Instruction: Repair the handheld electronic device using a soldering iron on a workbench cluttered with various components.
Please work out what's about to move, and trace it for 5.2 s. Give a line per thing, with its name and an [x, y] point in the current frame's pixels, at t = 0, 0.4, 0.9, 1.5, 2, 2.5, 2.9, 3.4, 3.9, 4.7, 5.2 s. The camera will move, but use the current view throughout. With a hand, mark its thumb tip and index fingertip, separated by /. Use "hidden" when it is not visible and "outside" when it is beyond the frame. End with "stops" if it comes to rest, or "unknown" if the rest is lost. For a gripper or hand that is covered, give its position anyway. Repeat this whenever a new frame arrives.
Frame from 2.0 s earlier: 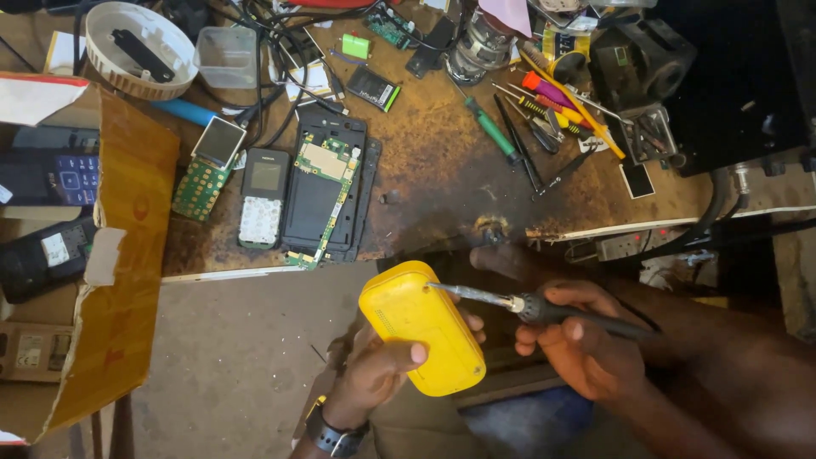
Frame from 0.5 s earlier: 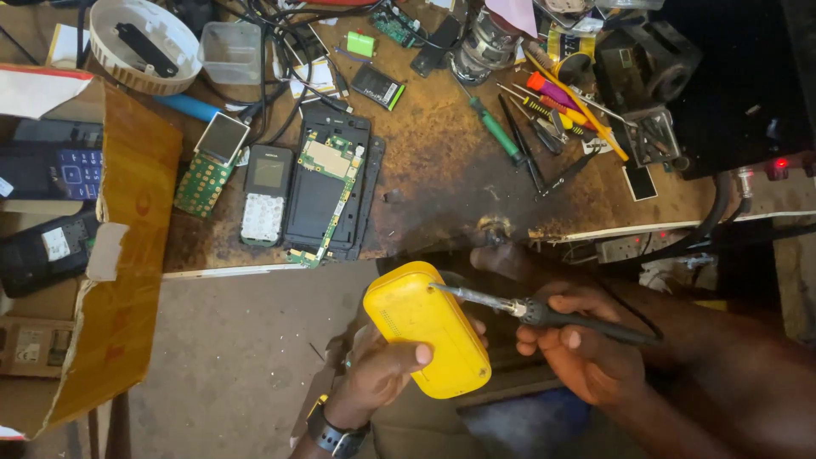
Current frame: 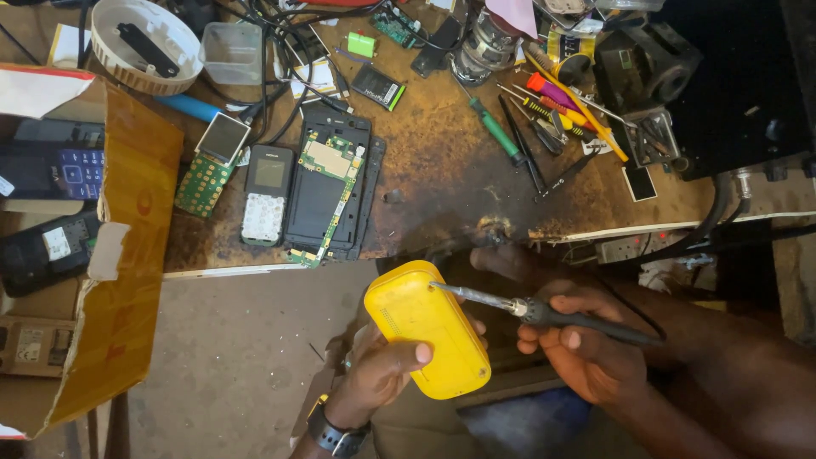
left hand: [429, 347]/[454, 294] [431, 348]/[454, 295] [430, 348]/[454, 298] [429, 347]/[452, 292] [432, 349]/[451, 291] [431, 348]/[452, 294] [430, 348]/[453, 292] [431, 349]/[452, 295] [430, 352]/[452, 298] [421, 357]/[452, 306] [422, 362]/[464, 309]

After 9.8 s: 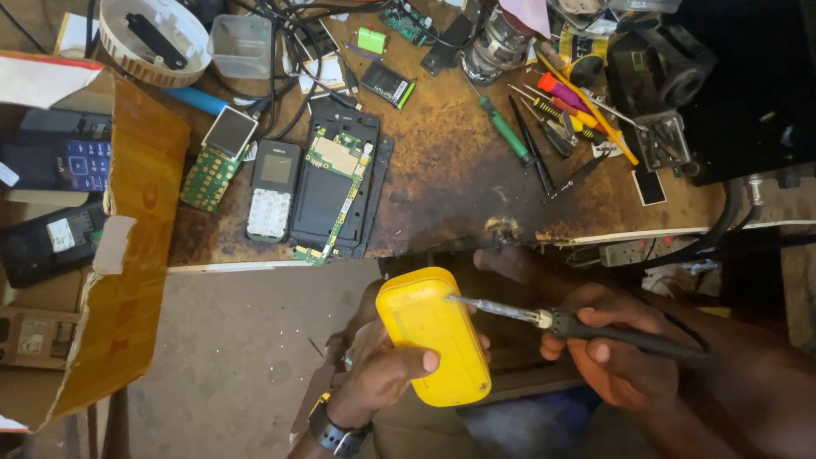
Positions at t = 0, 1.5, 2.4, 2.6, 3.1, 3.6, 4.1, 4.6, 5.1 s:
yellow handheld device: [433, 337] [433, 335] [430, 341] [431, 343] [430, 352] stops
left hand: [435, 359]/[464, 301] [435, 358]/[464, 309] [424, 359]/[470, 315] [422, 362]/[474, 315] [417, 364]/[472, 329] stops

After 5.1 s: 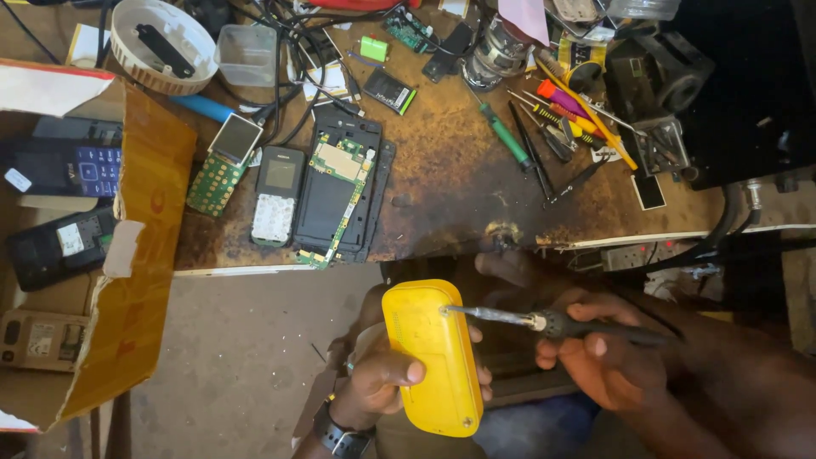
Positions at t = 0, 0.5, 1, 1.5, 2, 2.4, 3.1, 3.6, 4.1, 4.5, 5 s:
yellow handheld device: [432, 357] [434, 355] [399, 298] [394, 302] [393, 302] [392, 299] [382, 288] [383, 289] stops
black-handled soldering iron: [561, 324] [570, 318] [571, 321] [565, 332] [566, 335] [573, 336] [558, 319] stops
left hand: [419, 371]/[475, 335] [426, 372]/[476, 332] [398, 310]/[417, 260] [393, 314]/[420, 266] [395, 314]/[419, 266] [396, 309]/[413, 259] [399, 311]/[395, 247] [399, 312]/[395, 248] [398, 313]/[396, 251] [399, 315]/[398, 253] [403, 317]/[403, 254]
right hand: [604, 344]/[578, 314] [602, 343]/[587, 307] [610, 337]/[588, 310] [596, 338]/[570, 318] [595, 340]/[571, 320] [603, 345]/[579, 318] [584, 335]/[568, 307] [583, 333]/[566, 307] stops

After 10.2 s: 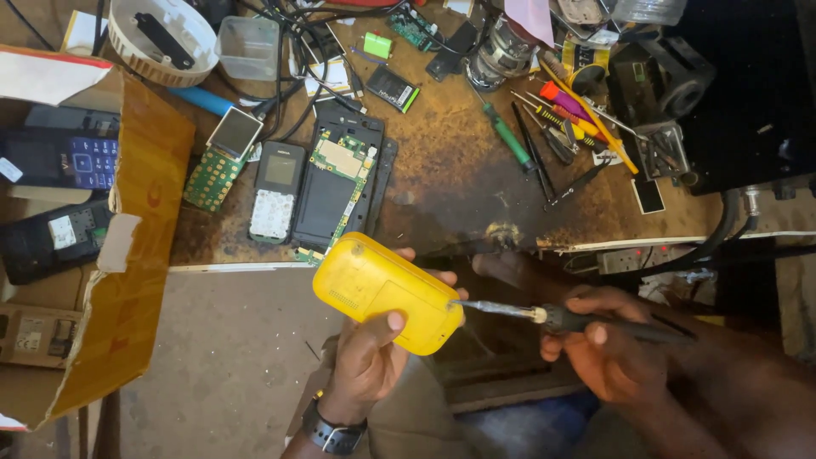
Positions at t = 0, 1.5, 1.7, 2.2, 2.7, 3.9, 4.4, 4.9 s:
yellow handheld device: [388, 293] [389, 293] [389, 292] [390, 293] [399, 302] [436, 302] [449, 302] [440, 300]
black-handled soldering iron: [566, 319] [565, 323] [566, 324] [607, 292] outside outside outside hidden
left hand: [402, 316]/[408, 255] [403, 318]/[408, 254] [404, 317]/[409, 254] [403, 319]/[410, 256] [416, 327]/[421, 268] [444, 330]/[450, 267] [463, 357]/[457, 261] [458, 348]/[452, 280]
right hand: [594, 332]/[576, 307] [590, 332]/[570, 310] [591, 333]/[571, 312] [647, 309]/[627, 281] outside outside outside outside

